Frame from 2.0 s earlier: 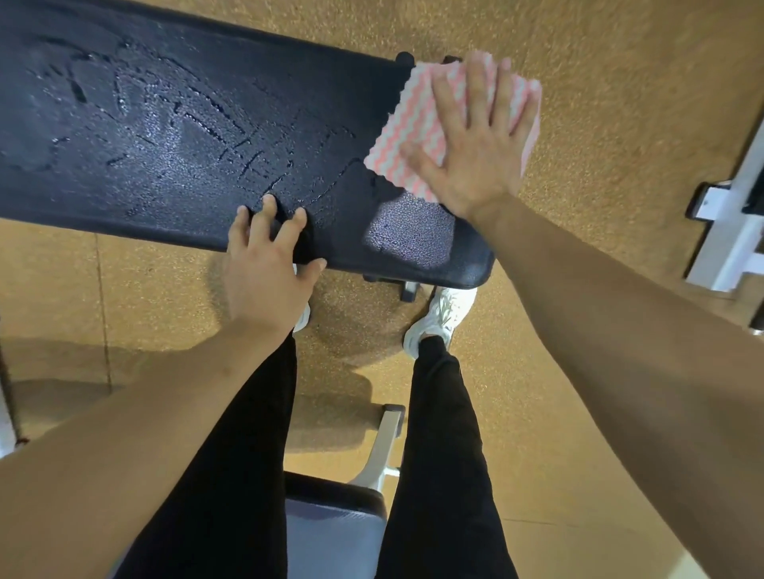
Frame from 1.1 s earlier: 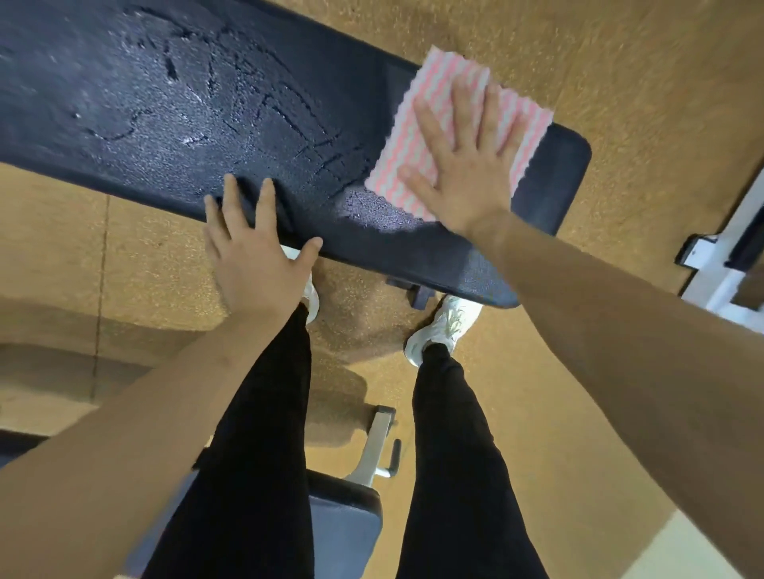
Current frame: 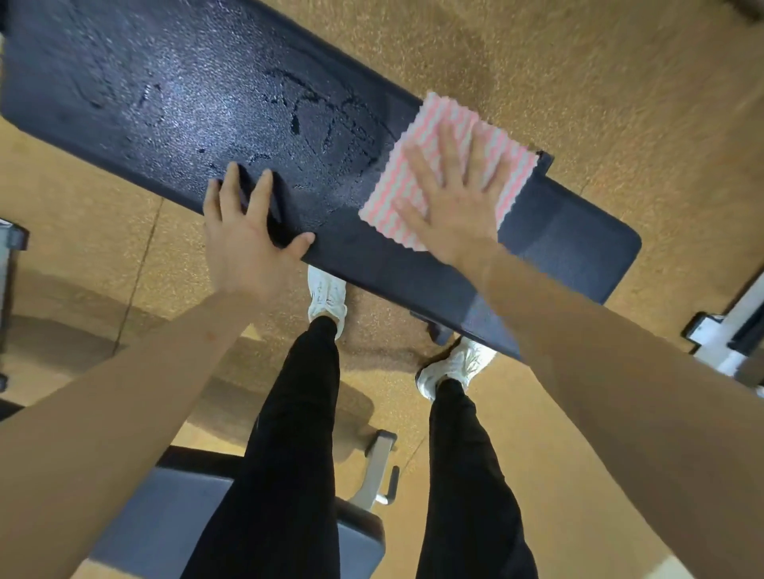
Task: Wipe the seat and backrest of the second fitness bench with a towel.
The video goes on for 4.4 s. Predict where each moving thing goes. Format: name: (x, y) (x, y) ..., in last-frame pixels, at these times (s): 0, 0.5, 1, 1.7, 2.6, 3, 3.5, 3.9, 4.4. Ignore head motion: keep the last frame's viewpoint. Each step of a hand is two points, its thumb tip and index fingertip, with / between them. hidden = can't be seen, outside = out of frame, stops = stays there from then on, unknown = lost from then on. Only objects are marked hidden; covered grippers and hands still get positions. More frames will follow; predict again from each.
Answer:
pink and white striped towel: (446, 171) (403, 190) (371, 188) (351, 107) (289, 70) (244, 130) (211, 58) (158, 11) (143, 97)
left hand: (307, 233)/(263, 171) (287, 233)/(260, 179) (240, 202)/(206, 152) (237, 211)/(209, 156) (147, 167)/(98, 111) (115, 165)/(97, 115) (68, 136)/(18, 86) (58, 139)/(22, 91) (5, 140)/(24, 104)
right hand: (400, 198)/(413, 146) (349, 234)/(362, 174) (323, 219)/(338, 167) (314, 137)/(323, 76) (254, 91)/(263, 25) (202, 182)/(210, 116) (175, 107)/(178, 42) (123, 46)/outside (117, 157)/(112, 104)

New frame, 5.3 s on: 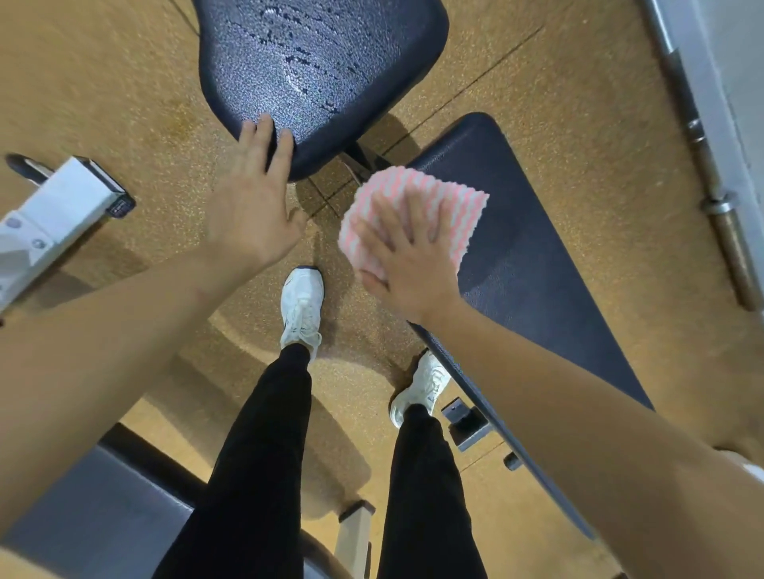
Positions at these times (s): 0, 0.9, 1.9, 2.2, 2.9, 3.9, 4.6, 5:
pink and white striped towel: (409, 221) (423, 159) (519, 218) (545, 264) (614, 380) (649, 437) (649, 479) (621, 514)
left hand: (299, 210)/(279, 127) (302, 214)/(281, 129) (407, 271)/(389, 217) (456, 352)/(438, 301) (495, 387)/(475, 333) (658, 452)/(664, 424) (633, 515)/(630, 498) (588, 539)/(613, 534)
right hand: (361, 266)/(362, 216) (386, 157)/(426, 171) (527, 218)/(533, 193) (552, 268)/(564, 236) (623, 387)/(630, 357) (605, 500)/(642, 506) (589, 531)/(593, 538) (608, 559)/(611, 554)

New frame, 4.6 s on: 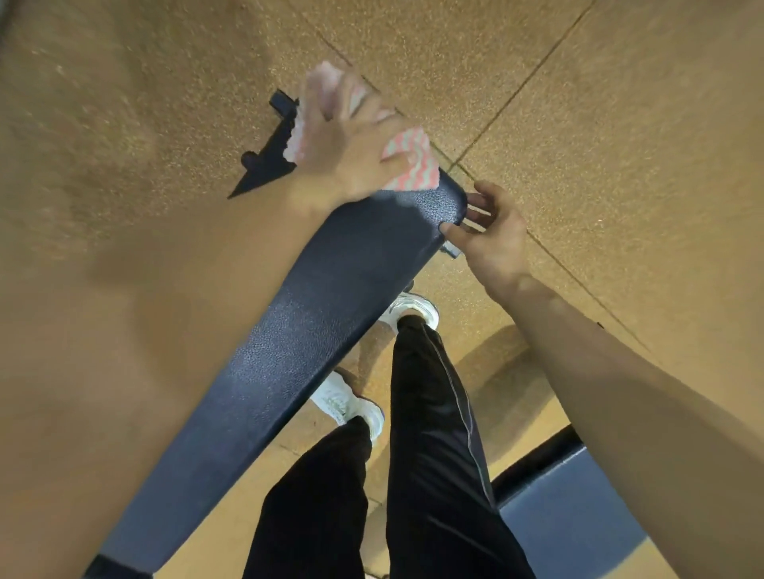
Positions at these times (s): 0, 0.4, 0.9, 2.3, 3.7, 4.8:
pink and white striped towel: (356, 131) (407, 189) (416, 202) (296, 377) (189, 509) outside
left hand: (412, 158)/(408, 130) (445, 244)/(447, 186) (330, 348)/(301, 317) (269, 499)/(234, 466) outside/(148, 555) outside
right hand: (444, 229)/(475, 190) (481, 200)/(489, 170) (420, 192)/(439, 155) (288, 387)/(306, 396) (175, 522)/(199, 515) outside

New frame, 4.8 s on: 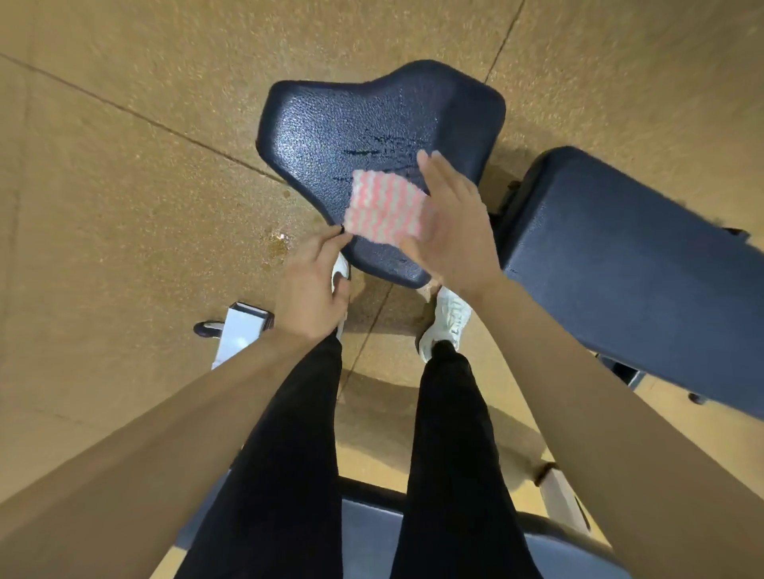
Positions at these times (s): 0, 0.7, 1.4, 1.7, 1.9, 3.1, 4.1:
pink and white striped towel: (387, 210) (414, 174) (415, 202) (403, 229) (445, 155) (365, 201) (480, 119)
left hand: (336, 275)/(344, 236) (448, 217)/(436, 166) (437, 260)/(447, 211) (424, 283)/(436, 241) (474, 211)/(484, 174) (381, 244)/(366, 184) (498, 130)/(487, 87)
right hand: (398, 234)/(423, 161) (500, 233)/(531, 184) (497, 234)/(522, 196) stops

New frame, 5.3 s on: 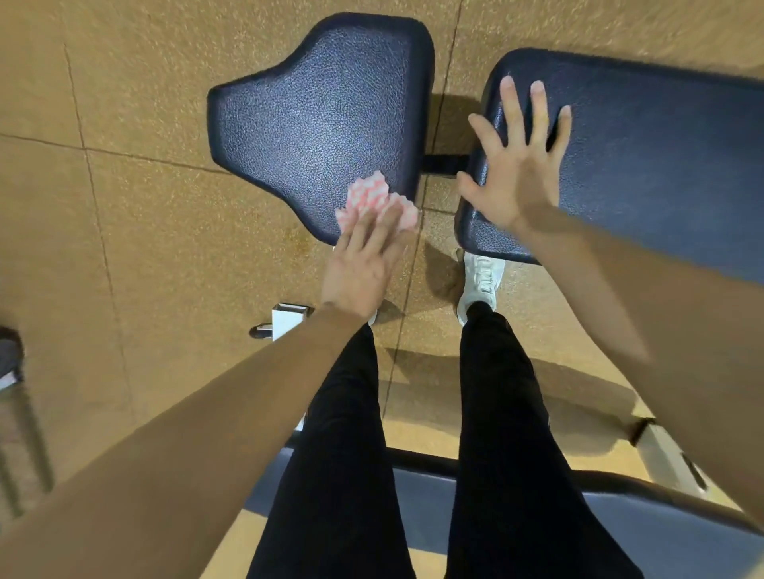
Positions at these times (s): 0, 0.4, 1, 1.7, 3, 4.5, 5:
pink and white striped towel: (375, 204) (383, 228) (362, 234) (288, 178) (351, 69) (377, 181) (344, 173)
left hand: (378, 261)/(405, 220) (401, 250)/(357, 231) (335, 239)/(360, 243) (236, 175)/(269, 180) (334, 34)/(324, 7) (245, 316)/(246, 302) outside
right hand: (466, 171)/(486, 119) (466, 173)/(484, 117) (442, 177)/(460, 129) (400, 178)/(423, 130) (391, 185)/(426, 127) (358, 202)/(355, 178) (169, 266)/(171, 262)

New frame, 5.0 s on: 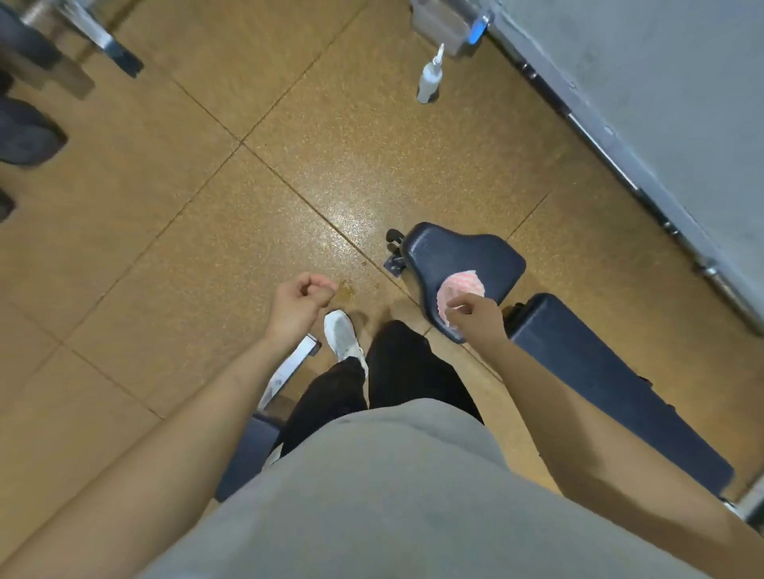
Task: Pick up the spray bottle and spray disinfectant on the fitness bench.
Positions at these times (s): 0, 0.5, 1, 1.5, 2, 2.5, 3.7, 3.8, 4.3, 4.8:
white spray bottle: (430, 78) (430, 78) (430, 78) (431, 85) (414, 40) (464, 78) (658, 201) (650, 211) (634, 270) (619, 308)
left hand: (331, 291)/(334, 291) (346, 101)/(355, 97) (387, 14)/(392, 7) outside/(381, 3) (392, 8)/outside (460, 30)/(472, 24) outside outside/(759, 141) outside/(749, 247) outside/(736, 311)
right hand: (450, 311)/(447, 309) (432, 133)/(433, 131) (434, 27)/(447, 39) (440, 57)/(444, 64) outside/(454, 3) (551, 49)/(529, 54) outside/(754, 254) outside/(730, 259) (687, 327)/(681, 319) (653, 359)/(637, 358)

